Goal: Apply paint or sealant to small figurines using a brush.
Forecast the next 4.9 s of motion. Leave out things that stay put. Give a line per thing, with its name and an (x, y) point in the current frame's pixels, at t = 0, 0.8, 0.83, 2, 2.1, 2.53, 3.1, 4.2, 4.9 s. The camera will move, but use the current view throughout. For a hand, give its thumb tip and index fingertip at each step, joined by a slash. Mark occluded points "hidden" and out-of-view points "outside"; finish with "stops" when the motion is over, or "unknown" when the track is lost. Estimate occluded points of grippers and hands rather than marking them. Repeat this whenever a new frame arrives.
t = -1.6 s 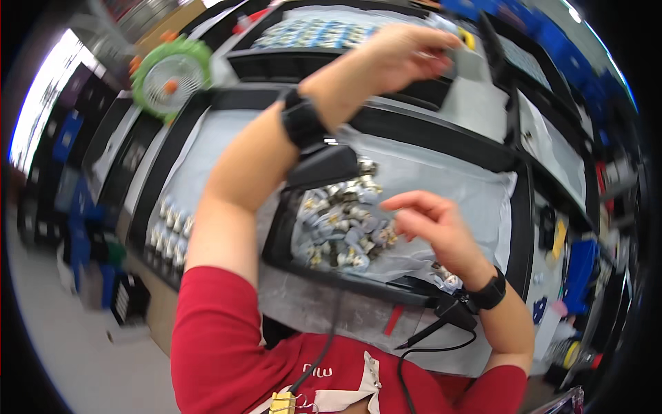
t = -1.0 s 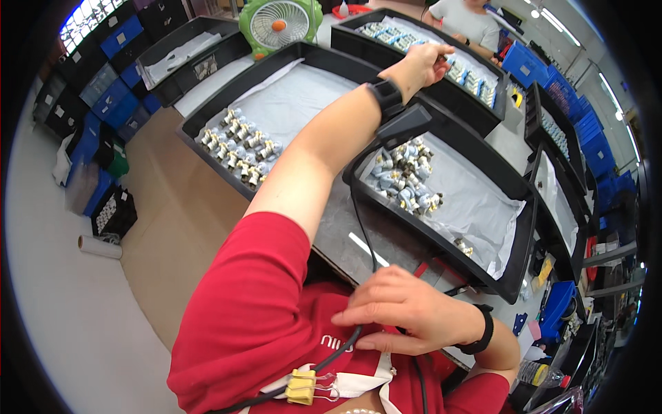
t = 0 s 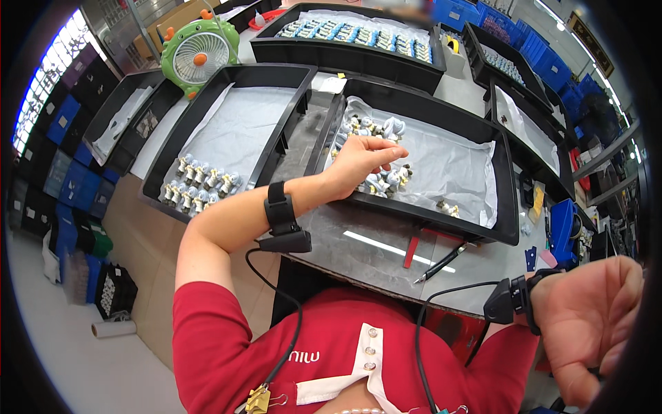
small blue and white figurine: hidden hidden hidden (393, 157) (397, 157) (401, 162) (399, 163) (389, 249) (381, 265)
left hand: (401, 154)/(404, 156) (400, 168)/(407, 170) (400, 168)/(407, 170) (395, 159)/(396, 148) (399, 158)/(402, 147) (406, 160)/(407, 151) (407, 159)/(409, 156) (392, 269)/(400, 252) (382, 285)/(386, 267)

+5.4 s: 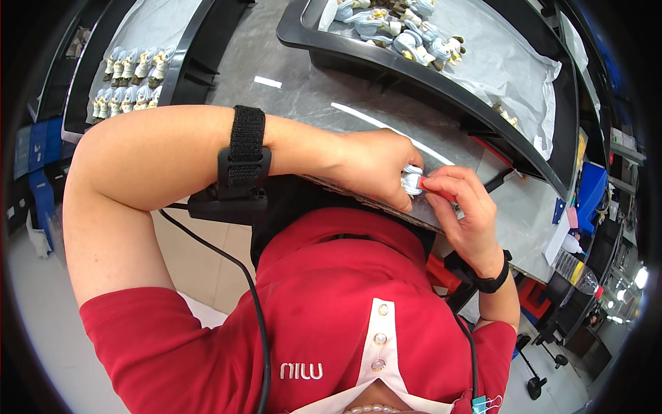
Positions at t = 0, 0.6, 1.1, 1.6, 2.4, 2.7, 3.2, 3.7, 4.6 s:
red and grey sanding stick: (434, 187) (436, 184) (435, 191) (433, 197) (452, 199) (429, 185) (427, 194) (420, 198) (435, 202)
left hand: (410, 208)/(407, 183) (406, 209)/(407, 190) (404, 212)/(406, 193) (403, 212)/(406, 190) (403, 216)/(406, 191) (403, 217)/(407, 193) (401, 217)/(408, 196) (397, 220)/(406, 200) (400, 217)/(406, 194)
right hand: (432, 196)/(433, 182) (447, 209)/(437, 190) (444, 209)/(433, 197) (426, 196)/(421, 185) (444, 195)/(449, 188) (436, 191)/(444, 175) (433, 211)/(422, 194) (421, 216)/(429, 206) (432, 205)/(434, 190)

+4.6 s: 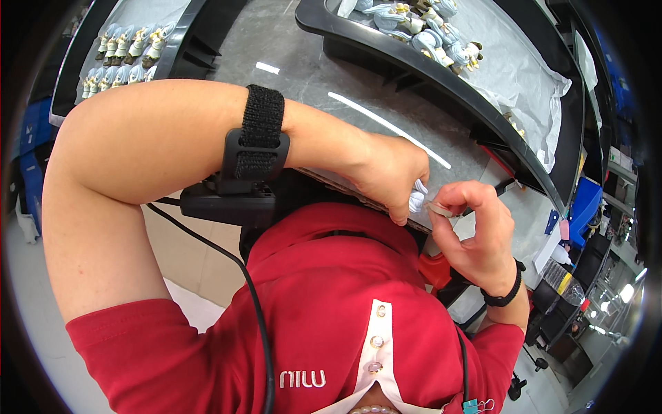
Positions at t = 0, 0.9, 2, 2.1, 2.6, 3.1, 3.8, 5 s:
small blue and white figurine: (417, 197) (415, 194) (421, 181) (422, 177) (425, 165) (422, 167) (403, 187) (386, 181)
red and grey sanding stick: (441, 209) (452, 209) (461, 176) (460, 175) (455, 177) stops
red paintbrush: (496, 161) (496, 161) (496, 161) (496, 161) (496, 161) (496, 161) (472, 156) (585, 255)
left hand: (401, 220)/(408, 196) (402, 221)/(407, 192) (414, 213)/(413, 183) (418, 209)/(417, 178) (430, 204)/(434, 162) (428, 207)/(431, 166) (400, 219)/(411, 191) (383, 213)/(394, 185)
right hand: (436, 211)/(441, 197) (451, 212)/(465, 208) (460, 187)/(476, 179) (460, 184)/(476, 176) (469, 181)/(480, 163) (494, 186)/(494, 175) (477, 170)/(478, 167) (596, 254)/(598, 254)

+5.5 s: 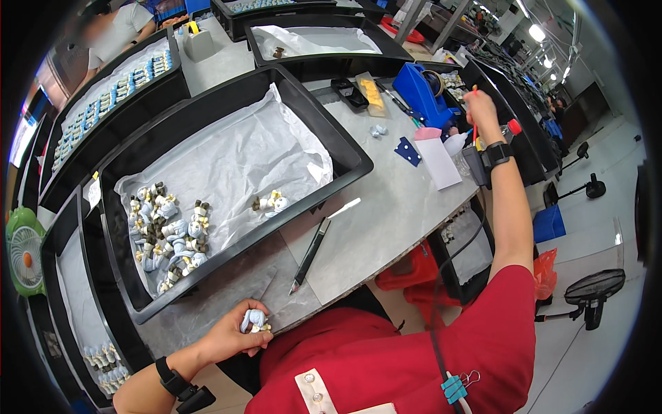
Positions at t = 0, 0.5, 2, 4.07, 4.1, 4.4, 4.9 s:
red paintbrush: (475, 116) (460, 137) (443, 137) hidden hidden hidden (476, 115)
small white squeeze bottle: (455, 143) (453, 139) (393, 95) stops
right hand: (466, 95)/(465, 102) (453, 136)/(460, 141) (447, 145)/(449, 142) (448, 136)/(458, 135) (447, 137)/(456, 136) (451, 131)/(455, 132) (476, 96)/(478, 113)

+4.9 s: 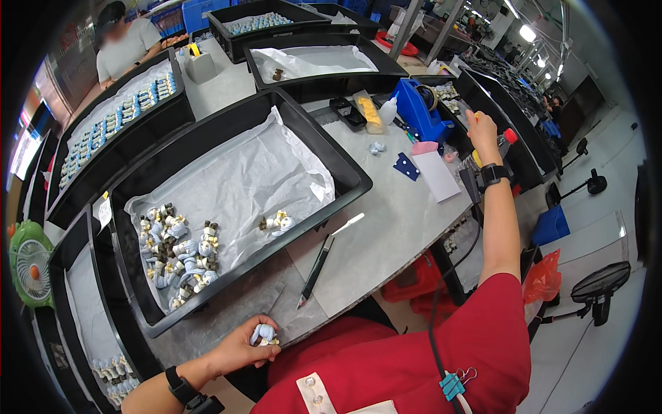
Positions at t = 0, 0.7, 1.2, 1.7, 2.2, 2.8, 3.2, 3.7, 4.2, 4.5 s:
small blue and white figurine: (265, 335) (265, 335) (265, 333) (282, 325) (276, 327) (280, 326) (280, 325) (278, 329) (279, 325) (280, 322)
red paintbrush: (470, 124) (465, 136) (462, 133) (460, 139) (461, 138) (460, 137) (462, 137) (455, 140) (458, 136) (462, 125)
left hand: (279, 352)/(276, 332) (280, 351)/(276, 332) (279, 349)/(277, 330) (295, 345)/(294, 321) (290, 343)/(289, 324) (293, 344)/(292, 324) (292, 342)/(292, 322) (291, 345)/(291, 325) (292, 342)/(291, 321) (293, 339)/(292, 317)
right hand: (468, 106)/(472, 122) (466, 123)/(470, 126) (463, 120)/(467, 123) (465, 120)/(469, 122) (468, 121)/(472, 123) (466, 119)/(470, 122) (469, 117)/(474, 122) (464, 119)/(464, 121) (466, 115)/(471, 115) (474, 104)/(478, 105)

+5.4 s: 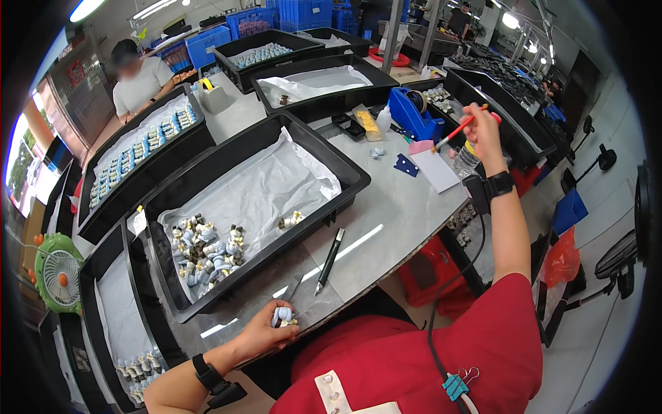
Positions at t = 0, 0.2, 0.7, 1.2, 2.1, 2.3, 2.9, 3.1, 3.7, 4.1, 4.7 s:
red paintbrush: (459, 128) (433, 154) (439, 168) (424, 167) (424, 171) (427, 173) (424, 172) (424, 165) (420, 156) (424, 156) (432, 155)
right hand: (473, 104)/(465, 110) (435, 125)/(430, 132) (429, 153)/(427, 154) (434, 150)/(435, 158) (432, 154)/(439, 154) (434, 159)/(447, 154) (426, 158)/(426, 166) (432, 150)/(439, 150) (431, 143)/(433, 146) (441, 137)/(445, 138) (437, 124)/(430, 136)

